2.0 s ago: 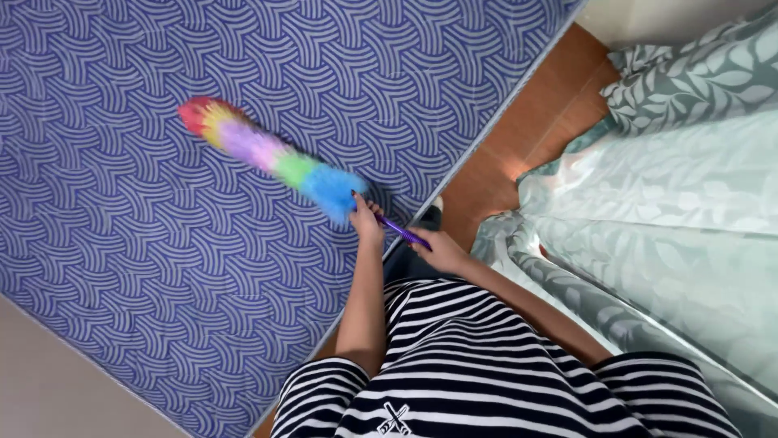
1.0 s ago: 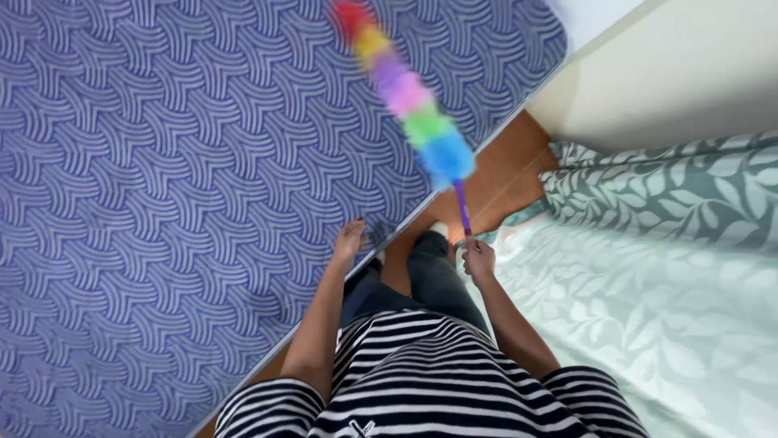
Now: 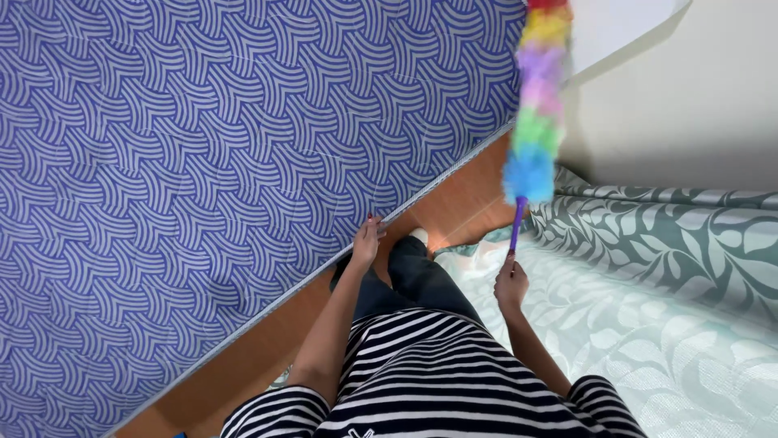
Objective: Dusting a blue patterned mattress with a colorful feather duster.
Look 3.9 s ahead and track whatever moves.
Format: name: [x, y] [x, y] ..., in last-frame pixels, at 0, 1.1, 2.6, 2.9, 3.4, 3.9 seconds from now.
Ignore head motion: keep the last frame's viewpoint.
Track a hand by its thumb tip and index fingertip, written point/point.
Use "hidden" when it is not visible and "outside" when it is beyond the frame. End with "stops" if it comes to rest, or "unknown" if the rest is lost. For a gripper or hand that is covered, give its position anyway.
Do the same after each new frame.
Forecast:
rainbow feather duster with purple handle: [536, 131] [462, 61] [223, 213] [212, 50] [242, 110] [216, 227]
left hand: [370, 220]/[381, 220] [273, 246]/[277, 239] [304, 199]/[298, 200] [285, 200]/[273, 199] [281, 218]/[275, 219] [272, 280]/[287, 252]
right hand: [512, 256]/[501, 275] [448, 179]/[442, 190] [348, 186]/[354, 187] [359, 116]/[357, 111] [351, 165]/[343, 151] [354, 195]/[341, 191]

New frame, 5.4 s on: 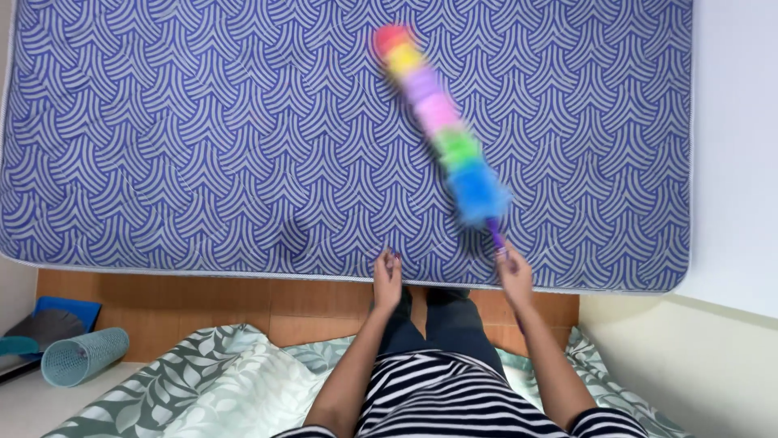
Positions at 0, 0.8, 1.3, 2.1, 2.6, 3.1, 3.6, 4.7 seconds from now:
rainbow feather duster with purple handle: [457, 150] [316, 258] [462, 113] [440, 117] [254, 306] [373, 129] [179, 362] [516, 344]
left hand: [395, 259]/[387, 250] [325, 280]/[304, 283] [346, 281]/[336, 272] [316, 298]/[308, 284] [341, 335]/[324, 324] [308, 332]/[294, 321] [228, 350]/[232, 346] [394, 374]/[390, 377]
right hand: [499, 254]/[501, 242] [417, 290]/[404, 276] [448, 206]/[448, 201] [463, 221]/[467, 200] [358, 321]/[342, 310] [402, 222]/[401, 206] [266, 365]/[252, 354] [529, 408]/[528, 392]

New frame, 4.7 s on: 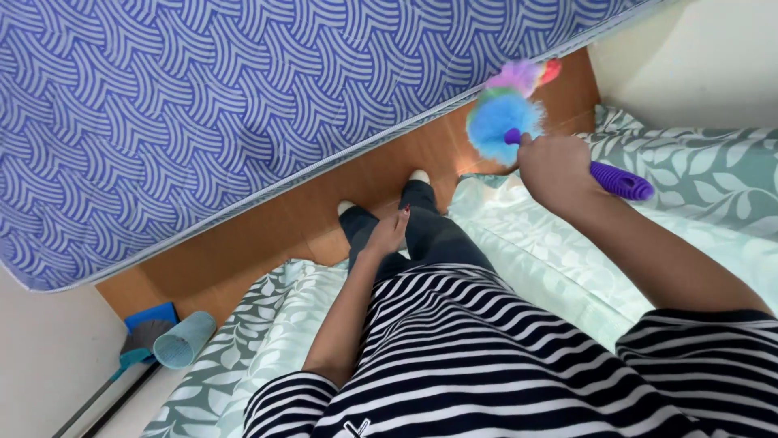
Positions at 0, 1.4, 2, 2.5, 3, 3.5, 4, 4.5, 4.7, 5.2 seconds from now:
rainbow feather duster with purple handle: [500, 100] [353, 196] outside outside outside outside outside outside outside outside
left hand: [405, 208]/[406, 215] [366, 224]/[366, 218] [410, 182]/[409, 178] [498, 137]/[497, 142] outside outside outside outside outside outside
right hand: [536, 156]/[532, 144] [497, 196]/[477, 185] outside outside outside outside outside outside outside outside

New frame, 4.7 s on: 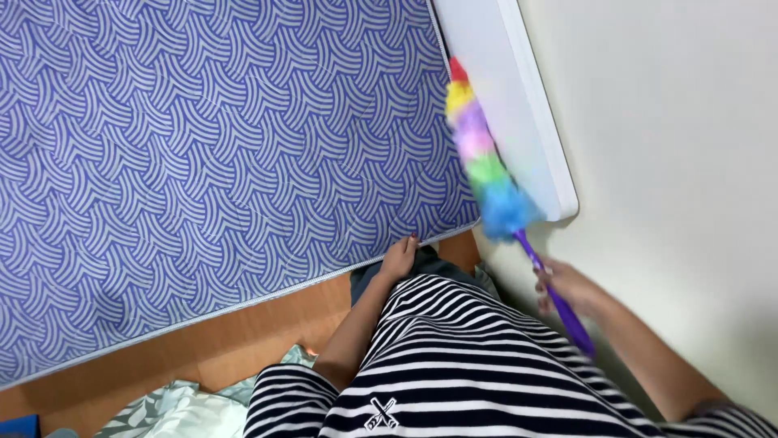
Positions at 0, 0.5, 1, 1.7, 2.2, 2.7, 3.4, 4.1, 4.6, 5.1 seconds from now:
rainbow feather duster with purple handle: [487, 172] [495, 71] [523, 198] [536, 214] [515, 88] [493, 70] [466, 50] [275, 303] [99, 364] outside
left hand: [413, 237]/[415, 242] [398, 227]/[399, 230] [403, 218]/[404, 218] [391, 230]/[392, 228] [388, 230]/[390, 226] [399, 229]/[399, 225] [402, 247]/[402, 243] [320, 293]/[311, 282] [214, 370]/[216, 352] [101, 392]/[114, 377]
right hand: [537, 278]/[529, 267] [558, 188]/[562, 161] [622, 300]/[611, 271] [614, 331]/[606, 301] [561, 219]/[561, 192] [514, 196]/[516, 176] [488, 155]/[491, 134] [383, 303]/[364, 292] [252, 385]/[235, 366] [126, 419]/[107, 405]

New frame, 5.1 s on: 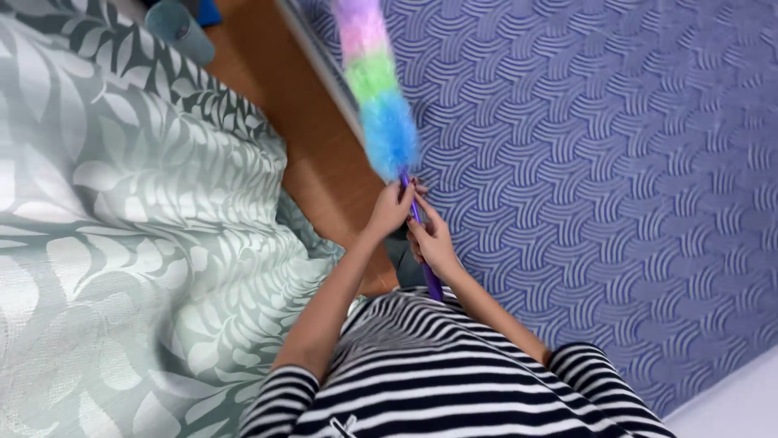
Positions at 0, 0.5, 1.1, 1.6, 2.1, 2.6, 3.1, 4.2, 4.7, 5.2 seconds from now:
rainbow feather duster with purple handle: [372, 78] outside outside outside outside outside outside outside outside outside
left hand: [410, 182]/[416, 182] [370, 97]/[375, 103] outside outside outside outside outside outside outside outside
right hand: [409, 225]/[411, 199] [368, 107]/[373, 84] outside outside outside outside outside outside outside outside

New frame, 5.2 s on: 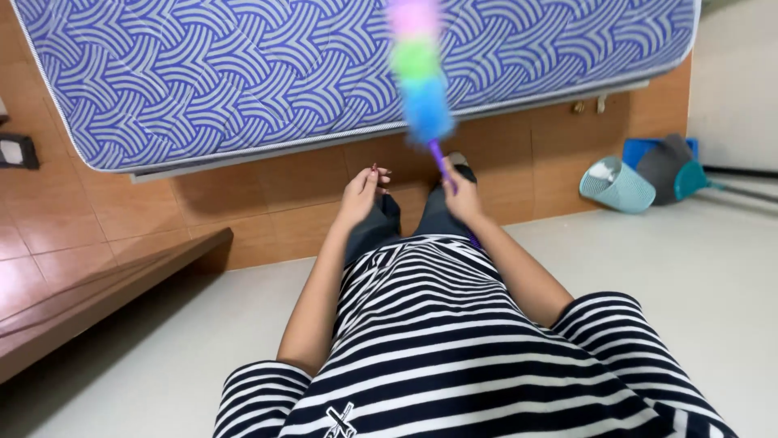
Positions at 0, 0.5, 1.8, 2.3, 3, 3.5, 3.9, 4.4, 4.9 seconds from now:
rainbow feather duster with purple handle: [417, 60] [356, 48] outside [90, 196] [115, 110] outside [272, 9] outside [181, 9]
left hand: [375, 171]/[386, 172] [332, 176]/[350, 178] [243, 152]/[267, 156] [152, 171]/[179, 172] [191, 165]/[185, 158] [175, 141]/[152, 133] [148, 166]/[152, 155] [56, 141]/[58, 129] [126, 159]/[140, 160]
right hand: [446, 180]/[445, 157] [436, 169]/[433, 141] [362, 96]/[365, 74] [213, 205]/[193, 187] [232, 173]/[219, 152] [253, 107]/[249, 79] [250, 107]/[256, 114] [65, 156]/[64, 136] [195, 131]/[197, 127]

